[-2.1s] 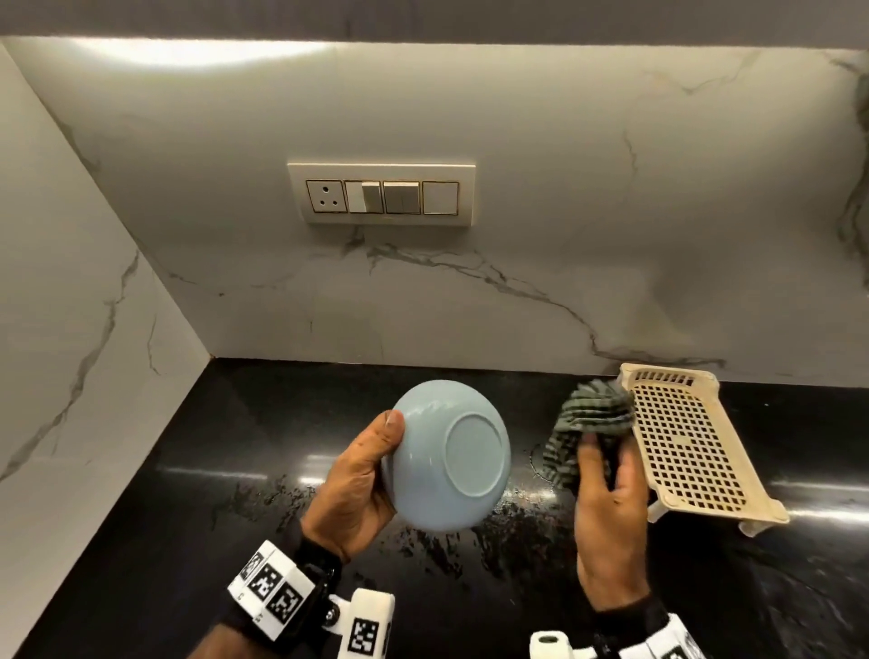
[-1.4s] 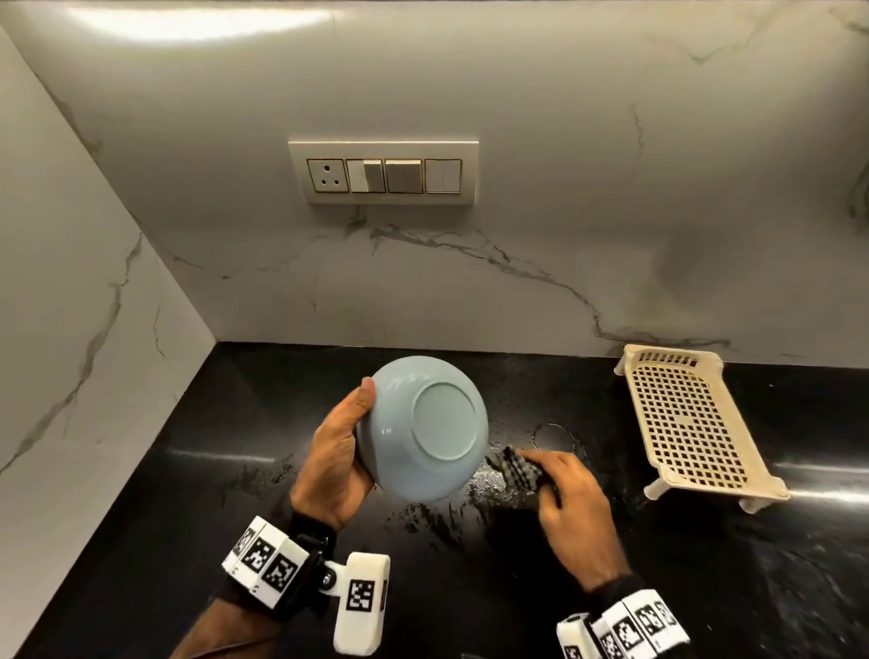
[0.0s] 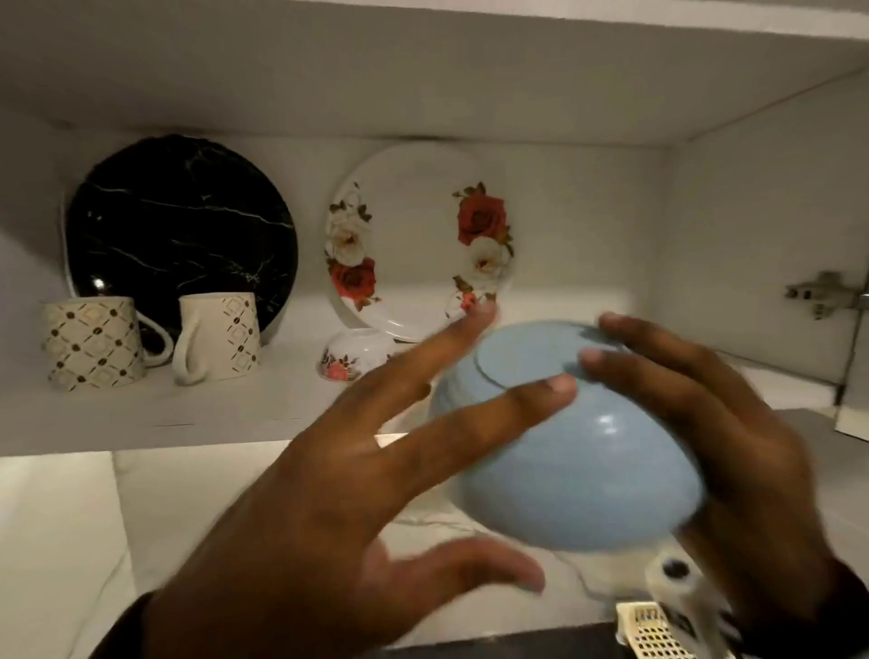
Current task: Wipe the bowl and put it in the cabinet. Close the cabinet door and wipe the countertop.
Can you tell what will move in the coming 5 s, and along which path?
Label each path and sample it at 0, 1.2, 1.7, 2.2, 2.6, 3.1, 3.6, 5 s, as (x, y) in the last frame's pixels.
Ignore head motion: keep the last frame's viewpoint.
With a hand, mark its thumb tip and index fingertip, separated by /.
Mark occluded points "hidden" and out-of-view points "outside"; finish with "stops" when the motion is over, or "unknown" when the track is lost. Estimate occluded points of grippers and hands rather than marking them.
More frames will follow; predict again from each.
plain brown cabinet door: hidden hidden hidden outside outside outside hidden (269, 409)
brown cabinet door with paper note: (857, 374) (857, 374) (857, 374) (857, 374) (857, 374) (857, 374) hidden (580, 403)

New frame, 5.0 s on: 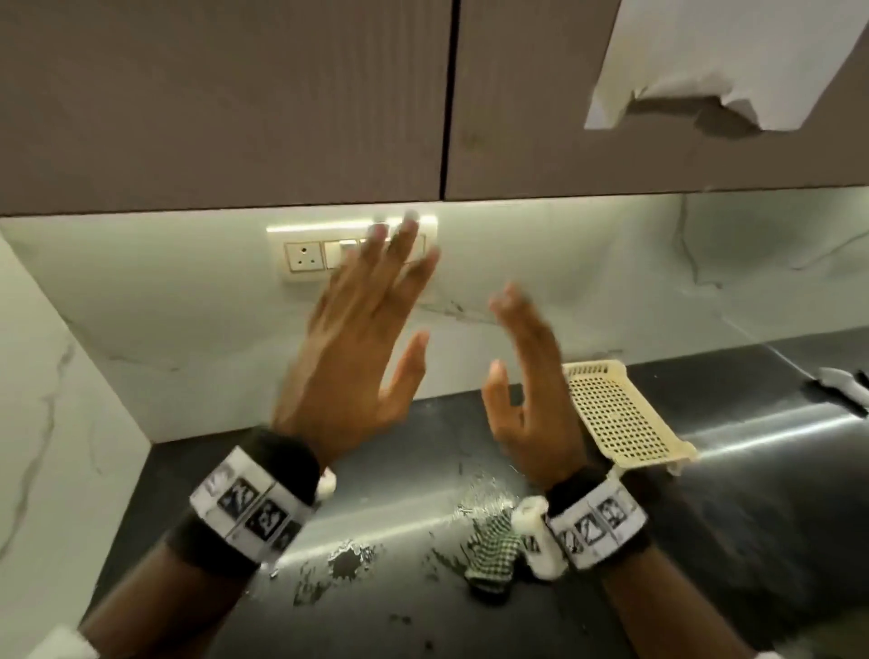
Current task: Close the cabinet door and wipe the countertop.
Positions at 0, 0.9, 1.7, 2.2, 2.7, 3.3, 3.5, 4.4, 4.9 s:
green checkered cloth: (493, 549) (529, 599) outside (547, 633) (494, 625) outside (434, 606) (375, 647) outside
left hand: (418, 332)/(410, 248) outside/(440, 624) outside/(439, 620) outside/(446, 619) outside/(345, 646) outside outside outside outside
right hand: (493, 366)/(499, 307) (547, 619)/(519, 570) outside/(548, 630) (578, 655)/(550, 606) (515, 653)/(492, 603) outside (448, 629)/(430, 584) outside/(370, 624) outside/(307, 657)

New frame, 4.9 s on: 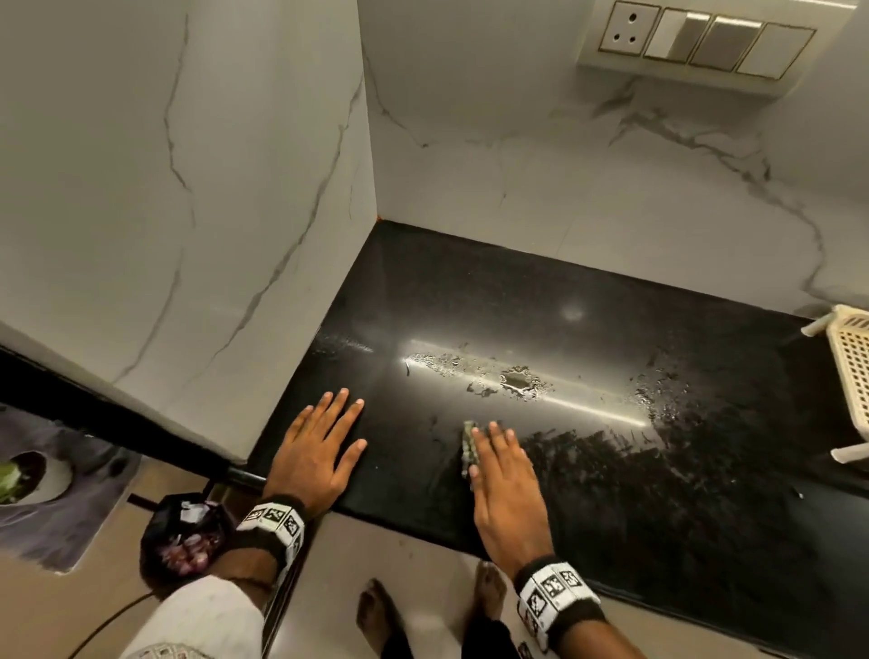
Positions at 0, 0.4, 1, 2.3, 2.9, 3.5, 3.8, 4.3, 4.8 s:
green checkered cloth: (470, 447) (462, 431) (346, 469) (382, 380) (475, 373) (520, 405) (552, 419) (612, 430) (643, 423)
left hand: (358, 444)/(355, 403) (332, 432)/(334, 394) (325, 427)/(323, 390) (319, 428)/(319, 387) (319, 428)/(319, 387) (485, 477)/(484, 431) (494, 480)/(486, 432) (494, 477)/(486, 431) (582, 492)/(567, 443)
right hand: (475, 471)/(475, 429) (463, 454)/(469, 414) (363, 489)/(346, 448) (396, 391)/(387, 361) (479, 386)/(486, 355) (534, 422)/(528, 386) (569, 436)/(558, 400) (633, 447)/(616, 406) (662, 445)/(649, 411)

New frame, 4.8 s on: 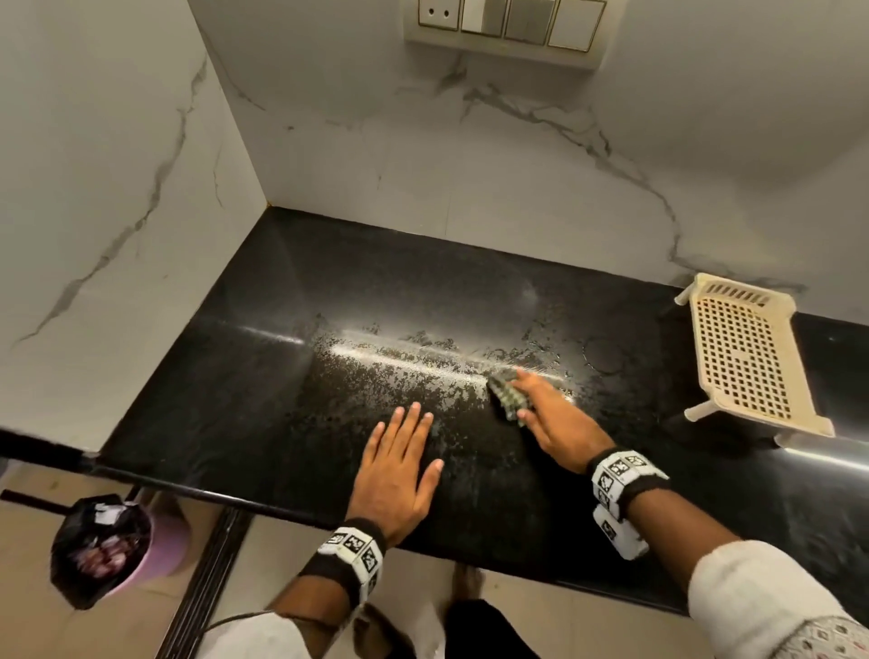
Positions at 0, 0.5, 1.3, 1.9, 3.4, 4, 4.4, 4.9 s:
green checkered cloth: (508, 394) (582, 364) (626, 361) (557, 348) (434, 314) (347, 329) (317, 318) (304, 276)
left hand: (435, 462)/(427, 417) (446, 466)/(437, 423) (448, 464)/(439, 421) (449, 464)/(441, 421) (276, 424)/(257, 396) (252, 420)/(245, 388) (214, 404)/(201, 370) (213, 401)/(199, 365)
right hand: (523, 414)/(514, 382) (592, 381)/(587, 354) (616, 376)/(609, 350) (556, 375)/(538, 347) (423, 332)/(419, 304) (349, 338)/(339, 317) (320, 332)/(305, 307) (297, 292)/(293, 271)

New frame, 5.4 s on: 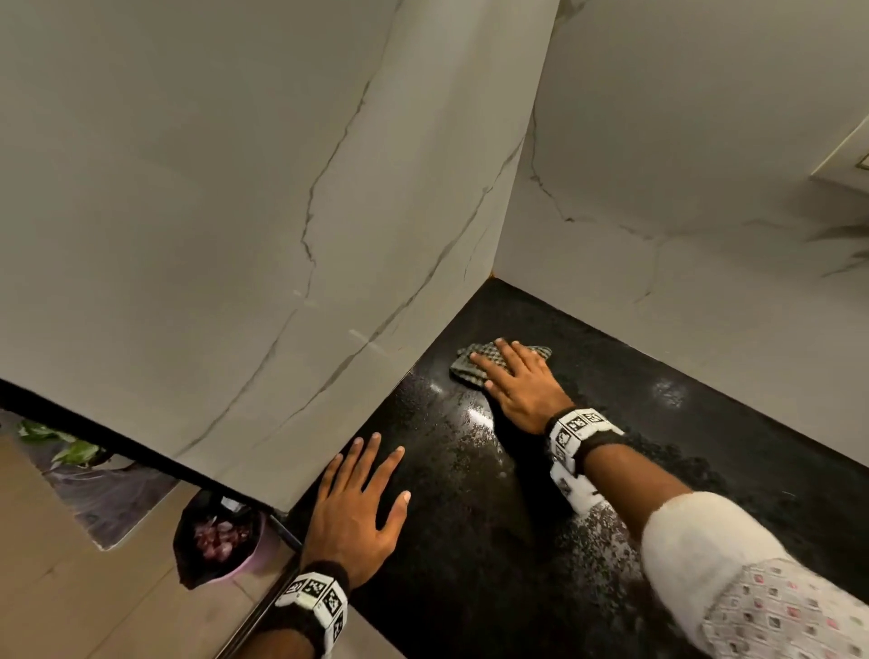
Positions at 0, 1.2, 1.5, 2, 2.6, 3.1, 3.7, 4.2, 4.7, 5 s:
green checkered cloth: (493, 363) (711, 429) (761, 468) outside outside (844, 476) (740, 423) (662, 376) (587, 335) (552, 318)
left hand: (403, 497)/(399, 448) (606, 641)/(593, 573) (599, 640)/(589, 574) (616, 645)/(584, 574) (627, 637)/(590, 576) (630, 637)/(594, 576) (623, 634)/(593, 573) (484, 539)/(486, 504) (475, 537)/(487, 504) (476, 537)/(487, 502)
right hand: (489, 381)/(478, 351) (703, 447)/(696, 413) (759, 489)/(744, 450) outside outside (866, 502)/(852, 475) (762, 441)/(744, 420) (674, 395)/(669, 378) (597, 350)/(598, 338) (561, 334)/(560, 317)

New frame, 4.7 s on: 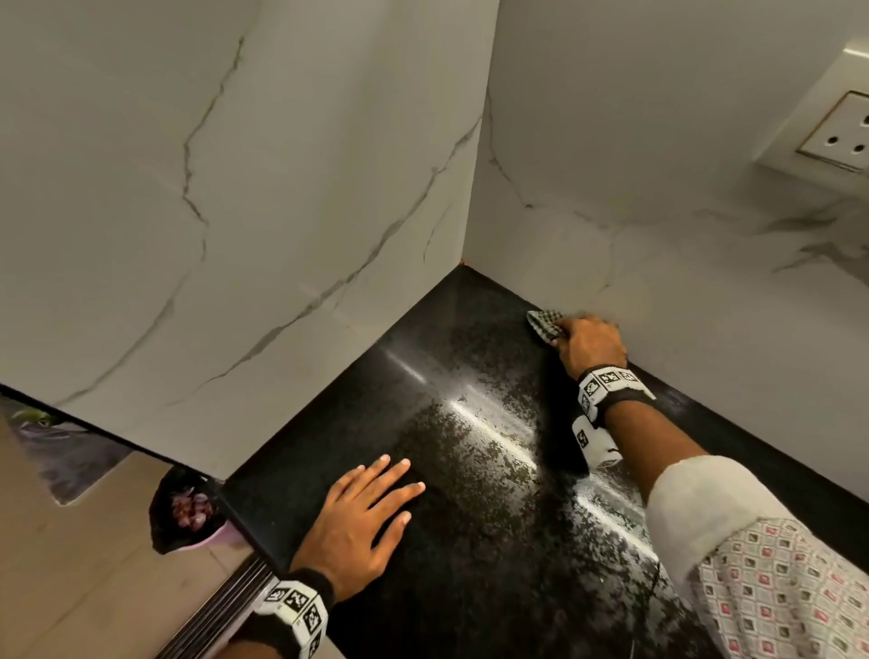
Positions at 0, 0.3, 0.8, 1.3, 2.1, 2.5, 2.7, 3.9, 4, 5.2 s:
green checkered cloth: (549, 326) (514, 308) (480, 287) (452, 285) (405, 324) (372, 356) (365, 368) (281, 451) (276, 456) (363, 581)
left hand: (404, 518)/(421, 486) (405, 518)/(421, 485) (373, 500)/(377, 457) (366, 492)/(366, 450) (365, 491)/(365, 449) (361, 490)/(355, 450) (346, 491)/(337, 447) (209, 542)/(237, 475) (204, 546)/(239, 479) (277, 544)/(310, 493)
right hand: (557, 342)/(560, 330) (521, 324)/(524, 307) (491, 301)/(492, 283) (464, 301)/(456, 285) (407, 340)/(410, 322) (376, 375)/(378, 352) (373, 384)/(372, 357) (287, 475)/(290, 438) (279, 482)/(279, 444) (349, 618)/(373, 575)

